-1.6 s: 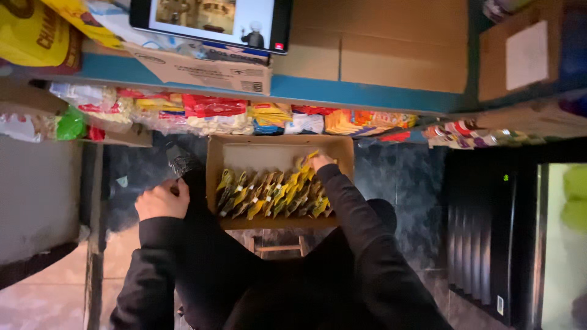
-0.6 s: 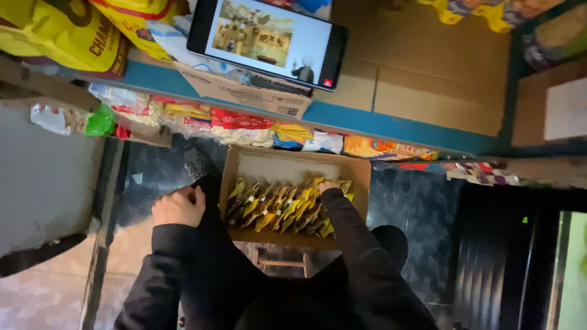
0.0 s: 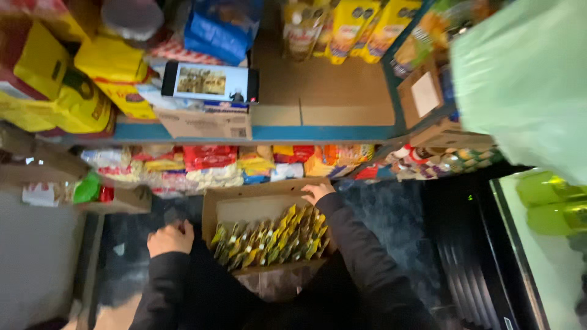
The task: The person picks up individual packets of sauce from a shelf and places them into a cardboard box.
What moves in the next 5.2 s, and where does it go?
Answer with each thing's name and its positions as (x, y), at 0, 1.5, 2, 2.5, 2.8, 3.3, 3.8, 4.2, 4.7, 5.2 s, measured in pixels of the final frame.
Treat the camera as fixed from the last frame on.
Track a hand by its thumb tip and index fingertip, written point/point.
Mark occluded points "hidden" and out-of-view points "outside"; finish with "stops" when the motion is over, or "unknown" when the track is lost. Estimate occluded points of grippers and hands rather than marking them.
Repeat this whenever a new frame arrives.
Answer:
yellow sauce pouch with red base: (347, 29) (340, 43) (320, 123) (297, 187) (289, 200) (282, 218) (282, 219) (282, 217) hidden hidden
right hand: (303, 196)/(302, 191) (350, 26)/(350, 30) (337, 92)/(337, 97) (305, 176)/(305, 178) (294, 196)/(292, 197) (284, 211)/(285, 213) (283, 221)/(284, 221) (284, 218)/(288, 219) (288, 175)/(296, 172) (309, 65)/(320, 44)

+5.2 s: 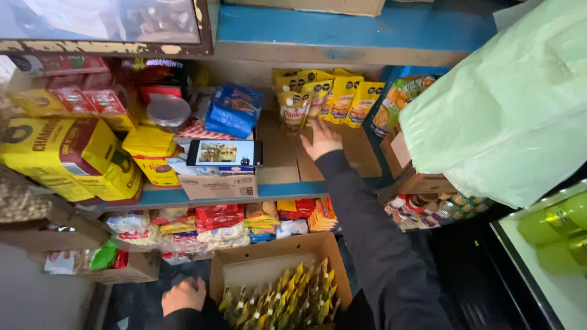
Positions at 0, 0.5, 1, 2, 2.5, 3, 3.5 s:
tan Dánica sauce pouch: (293, 112) (294, 111) (300, 146) (285, 266) (282, 278) (278, 282) (280, 284)
left hand: (201, 280)/(196, 294) (198, 279)/(195, 290) (193, 280)/(187, 292) (192, 293)/(187, 301) (188, 296)/(184, 303) stops
right hand: (301, 135)/(309, 119) (308, 110)/(296, 85) (302, 125)/(306, 127) (287, 263)/(290, 265) (285, 276)/(284, 278) (281, 279)/(283, 284) (283, 284)/(281, 284)

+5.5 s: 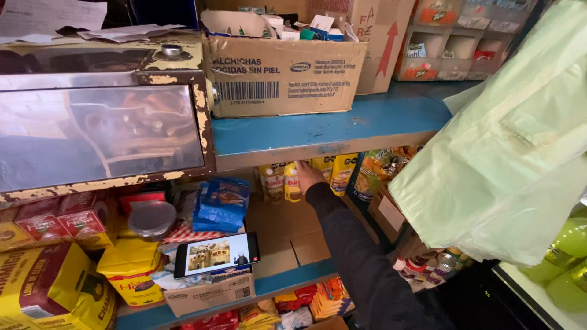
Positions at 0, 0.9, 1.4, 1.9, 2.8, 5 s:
yellow Dánica sauce pouch: (293, 182) (294, 234) outside outside outside hidden
right hand: (304, 176)/(296, 153) (301, 211)/(302, 213) (296, 313)/(300, 313) outside outside (274, 181)/(273, 160)

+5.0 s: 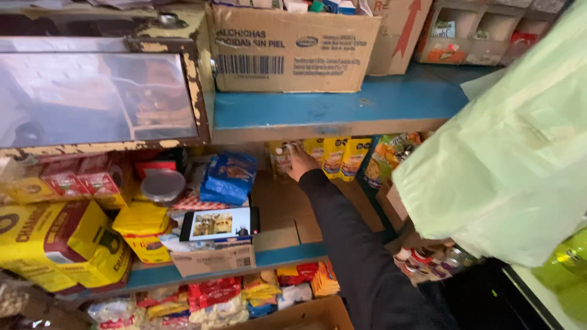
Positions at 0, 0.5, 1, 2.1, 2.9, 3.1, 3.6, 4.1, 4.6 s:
tan Dánica sauce pouch: (282, 160) (285, 162) (286, 196) outside outside outside outside hidden hidden
right hand: (287, 166)/(288, 145) (295, 155)/(289, 144) (290, 174)/(291, 177) outside outside outside outside outside outside

